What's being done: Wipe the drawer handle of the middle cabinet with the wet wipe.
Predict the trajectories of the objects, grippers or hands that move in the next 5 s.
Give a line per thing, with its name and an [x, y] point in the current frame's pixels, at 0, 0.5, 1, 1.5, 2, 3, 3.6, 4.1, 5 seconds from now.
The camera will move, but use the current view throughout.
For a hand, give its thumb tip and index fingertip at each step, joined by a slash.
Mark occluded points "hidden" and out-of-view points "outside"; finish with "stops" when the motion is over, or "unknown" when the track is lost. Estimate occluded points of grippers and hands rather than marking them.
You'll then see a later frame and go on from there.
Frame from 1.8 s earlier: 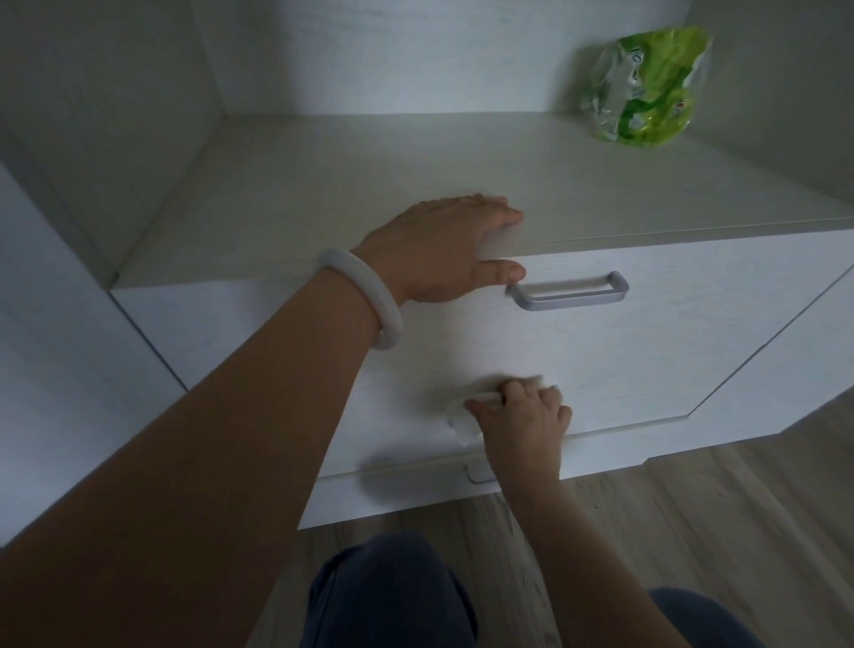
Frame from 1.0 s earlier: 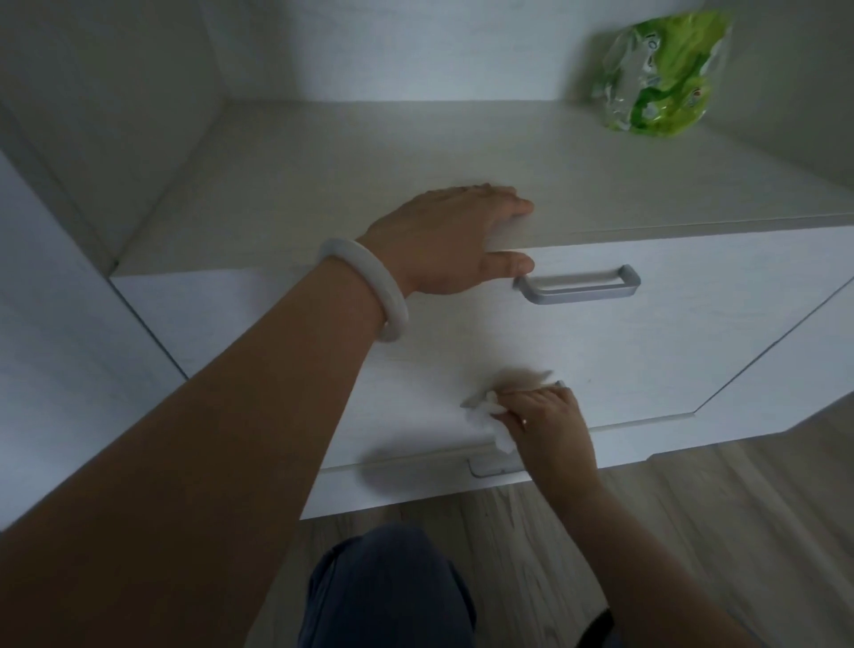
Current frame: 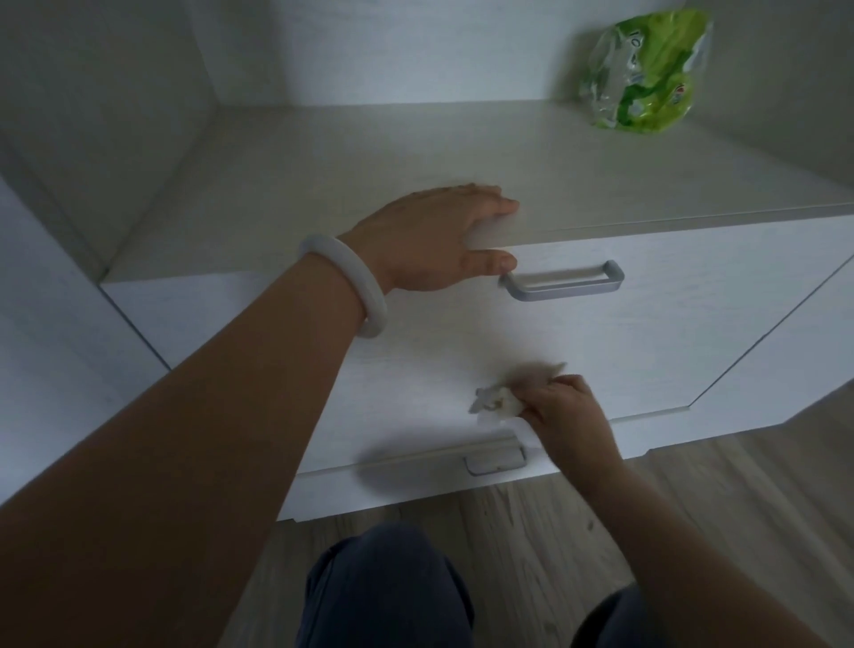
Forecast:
white wet wipe: [504, 402] [510, 415] [555, 389] [540, 415] [528, 404] [537, 396] [549, 411] [498, 417] [508, 408]
right hand: [524, 413]/[518, 408] [539, 406]/[529, 411] [557, 391]/[548, 382] [547, 393]/[549, 401] [534, 393]/[538, 399] [540, 391]/[544, 397] [555, 381]/[541, 381] [511, 418]/[502, 408] [514, 408]/[507, 400]

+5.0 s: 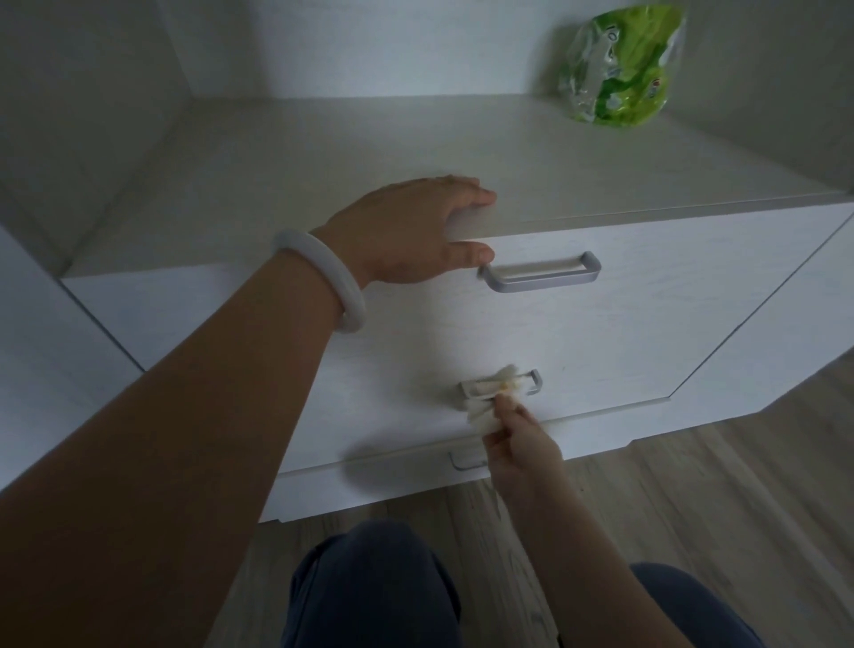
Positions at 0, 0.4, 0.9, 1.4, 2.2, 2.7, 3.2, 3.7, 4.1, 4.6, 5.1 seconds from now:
white wet wipe: [491, 401] [532, 383] [484, 387] [512, 383] [528, 403] [481, 411] [513, 402] [510, 395] [475, 404] [494, 402] [507, 400]
right hand: [497, 401]/[490, 393] [555, 399]/[532, 375] [487, 397]/[480, 392] [493, 405]/[489, 391] [545, 388]/[541, 376] [493, 406]/[490, 399] [525, 386]/[519, 372] [514, 404]/[503, 381] [486, 413]/[483, 387] [504, 407]/[499, 384] [508, 401]/[502, 384]

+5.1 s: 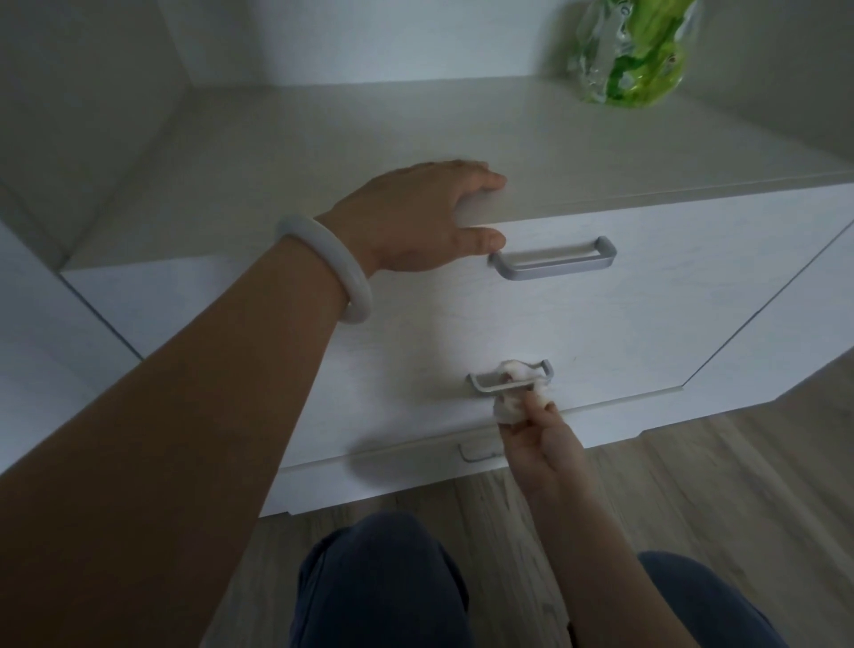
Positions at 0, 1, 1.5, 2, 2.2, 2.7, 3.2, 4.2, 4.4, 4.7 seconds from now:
white wet wipe: [516, 391] [490, 393] [503, 389] [509, 412] [539, 398] [498, 392] [524, 400] [531, 456] [534, 440] [506, 459]
right hand: [517, 392]/[512, 374] [479, 396]/[487, 379] [502, 386]/[504, 374] [516, 399]/[520, 388] [549, 379]/[552, 380] [502, 395]/[494, 371] [529, 395]/[525, 368] [549, 436]/[550, 435] [538, 434]/[537, 428] [517, 440]/[514, 433]

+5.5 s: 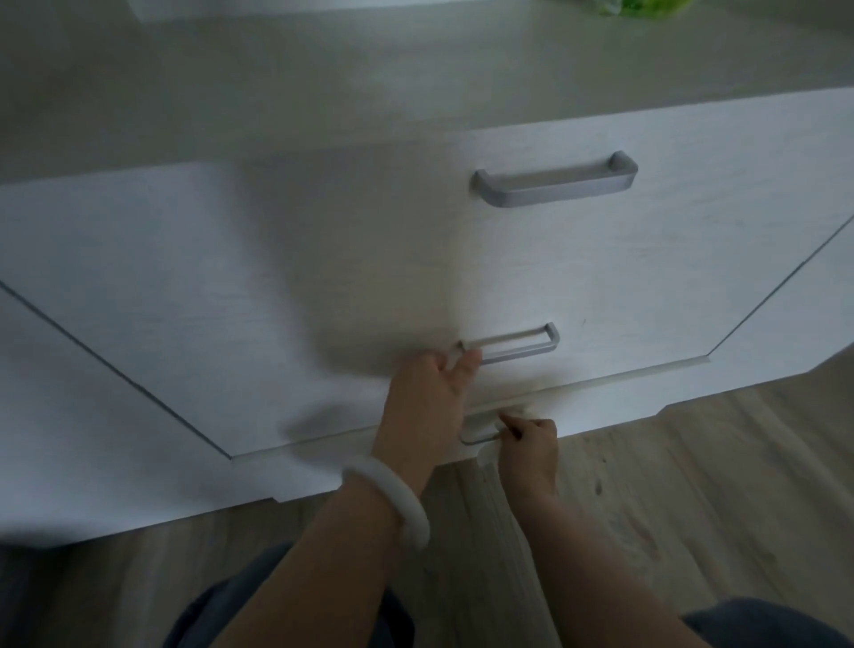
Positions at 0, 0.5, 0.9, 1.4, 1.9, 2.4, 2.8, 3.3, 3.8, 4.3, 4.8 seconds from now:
white wet wipe: [490, 442] [496, 430] [482, 445] [471, 449] [493, 444] [488, 442] [459, 436] [473, 435] [472, 437] [473, 437] [493, 438]
left hand: [478, 344]/[462, 376] [486, 337]/[479, 379] [483, 343]/[472, 387] [483, 343]/[473, 385] [486, 383]/[462, 403] [454, 407]/[430, 439] [460, 422]/[426, 449] [464, 425]/[429, 443] [448, 435]/[452, 426] [456, 420]/[456, 430] [463, 430]/[458, 429]
right hand: [510, 424]/[505, 413] [502, 421]/[502, 411] [494, 434]/[493, 419] [485, 437]/[482, 420] [506, 444]/[497, 420] [496, 438]/[492, 419] [465, 432]/[464, 419] [483, 422]/[480, 420] [482, 422]/[481, 420] [486, 418]/[484, 420] [502, 422]/[500, 416]

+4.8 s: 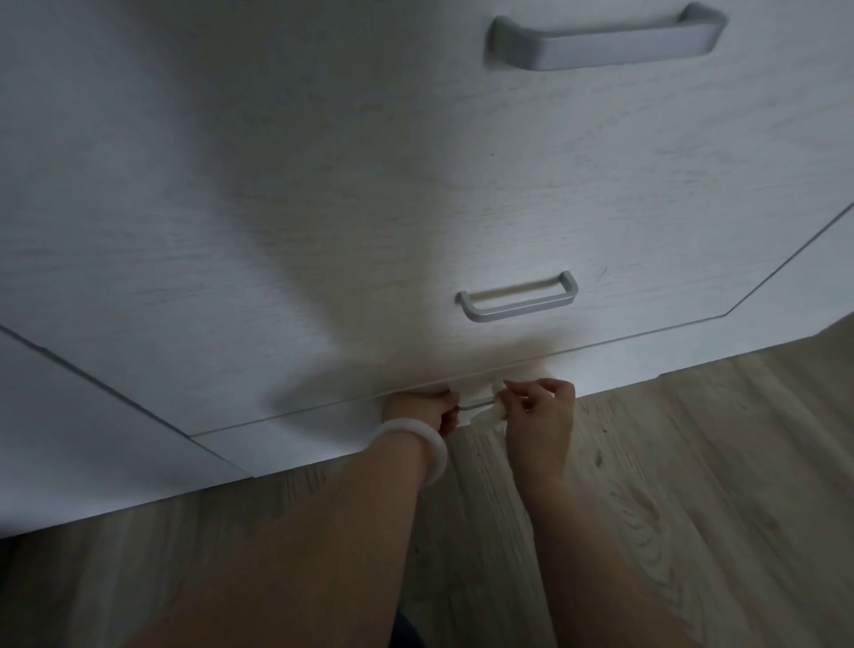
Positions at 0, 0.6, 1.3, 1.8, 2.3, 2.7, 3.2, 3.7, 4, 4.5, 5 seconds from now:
white wet wipe: [492, 408] [500, 404] [502, 402] [536, 388] [481, 411] [472, 402] [448, 401] [442, 396] [451, 398] [466, 402] [464, 405]
left hand: [458, 400]/[453, 399] [453, 403]/[452, 402] [456, 405]/[456, 395] [456, 403]/[456, 397] [455, 405]/[449, 397] [483, 408]/[477, 413] [465, 405]/[460, 404] [469, 392]/[459, 396] [444, 382]/[458, 389] [464, 390]/[460, 395] [466, 393]/[456, 407]
right hand: [503, 390]/[500, 384] [518, 384]/[516, 376] [517, 385]/[515, 376] [554, 376]/[547, 364] [493, 421]/[495, 412] [475, 421]/[479, 413] [500, 390]/[502, 400] [497, 395]/[510, 401] [499, 394]/[505, 407] stops

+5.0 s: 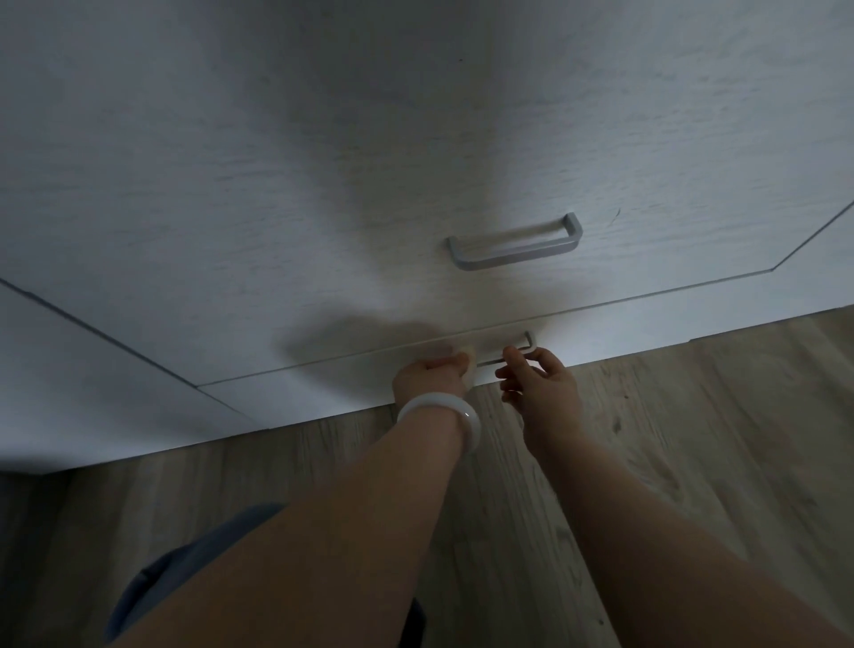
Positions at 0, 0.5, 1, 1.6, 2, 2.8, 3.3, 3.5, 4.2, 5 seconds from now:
white wet wipe: [467, 363] [468, 373] [469, 368] [469, 364] [480, 365] [505, 353] [542, 335] [532, 338] [498, 353] [486, 372]
left hand: [468, 351]/[459, 366] [465, 355]/[453, 373] [476, 358]/[461, 374] [462, 352]/[455, 368] [464, 343]/[459, 368] [470, 347]/[464, 375] [468, 350]/[456, 384] [469, 349]/[459, 383] [469, 349]/[456, 371] [463, 346]/[461, 363]
right hand: [507, 350]/[508, 362] [507, 349]/[513, 363] [506, 352]/[499, 368] [475, 361]/[475, 361] [489, 360]/[485, 356] [500, 349]/[503, 349] [543, 321]/[547, 324] [531, 335]/[529, 340] [496, 359]/[500, 368] [483, 351]/[477, 355]

